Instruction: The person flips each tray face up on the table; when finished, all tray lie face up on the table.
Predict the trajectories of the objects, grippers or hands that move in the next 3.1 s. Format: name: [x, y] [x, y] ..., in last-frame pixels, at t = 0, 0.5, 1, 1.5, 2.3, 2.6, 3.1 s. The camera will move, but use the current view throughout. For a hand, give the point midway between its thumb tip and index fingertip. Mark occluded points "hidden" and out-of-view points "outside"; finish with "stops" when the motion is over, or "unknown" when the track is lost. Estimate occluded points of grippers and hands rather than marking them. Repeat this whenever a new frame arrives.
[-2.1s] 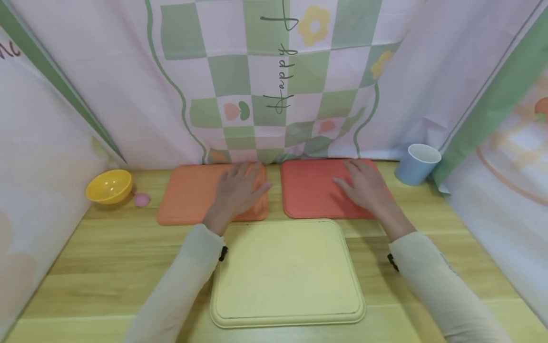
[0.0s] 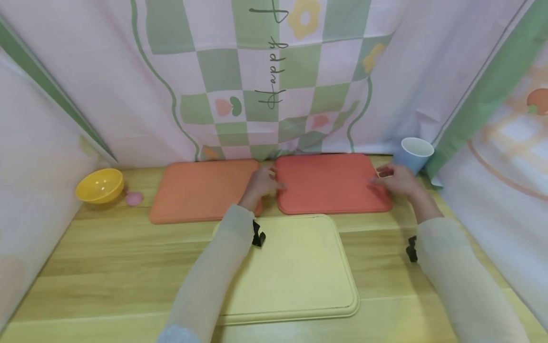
red tray: [330, 184] [330, 184] [331, 183] [333, 179] [329, 165] [325, 159] [316, 150]
left hand: [294, 178] [293, 179] [291, 182] [291, 182] [295, 172] [310, 160] [330, 145]

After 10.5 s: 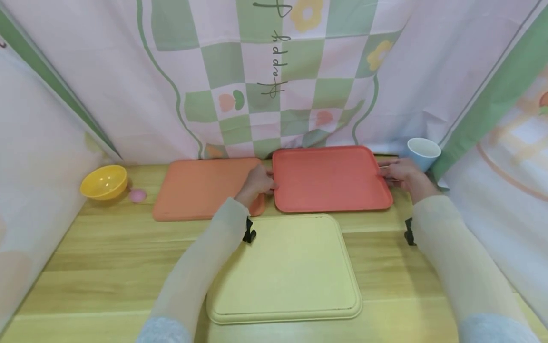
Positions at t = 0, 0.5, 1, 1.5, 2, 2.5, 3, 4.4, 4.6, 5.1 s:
left hand: [290, 181] [289, 180] [290, 183] [287, 178] [277, 172] [264, 170] [251, 175] [225, 217] [224, 221] [225, 226]
right hand: [387, 167] [388, 171] [387, 172] [386, 170] [379, 163] [365, 167] [354, 173] [341, 209] [344, 213] [345, 218]

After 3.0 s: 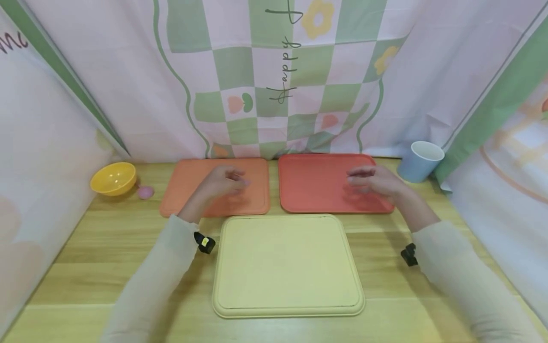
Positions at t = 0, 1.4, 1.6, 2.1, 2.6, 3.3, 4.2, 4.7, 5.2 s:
yellow tray: [287, 264] [287, 264] [287, 264] [287, 264] [287, 264] [286, 259] [294, 243] [302, 228] [297, 216]
left hand: [258, 177] [232, 219] [231, 223] [233, 228] [232, 227] [233, 226] [240, 220] [251, 218] [261, 214]
right hand: [360, 176] [348, 211] [350, 215] [351, 221] [349, 219] [347, 219] [345, 180] [337, 148] [319, 127]

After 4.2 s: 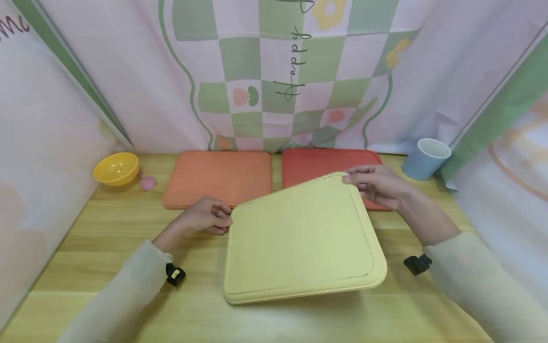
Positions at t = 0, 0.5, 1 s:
yellow tray: [300, 241] [309, 227] [305, 214]
left hand: [244, 218] [255, 215] [266, 212]
right hand: [354, 178] [348, 145] [332, 123]

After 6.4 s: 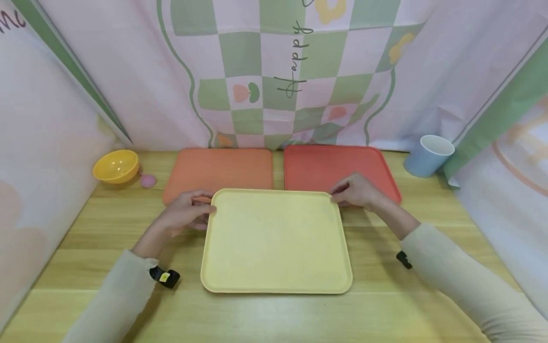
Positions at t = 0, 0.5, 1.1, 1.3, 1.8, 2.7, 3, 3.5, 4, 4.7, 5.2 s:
yellow tray: [276, 240] [279, 245] [282, 251] [283, 252] stops
left hand: [229, 204] [230, 207] [233, 210] [233, 211] [234, 214] [210, 187] [198, 181] [185, 180] stops
right hand: [340, 196] [342, 199] [345, 205] [345, 207] [346, 210] [317, 183] [302, 175] [289, 171] [281, 170] [279, 167] [279, 159]

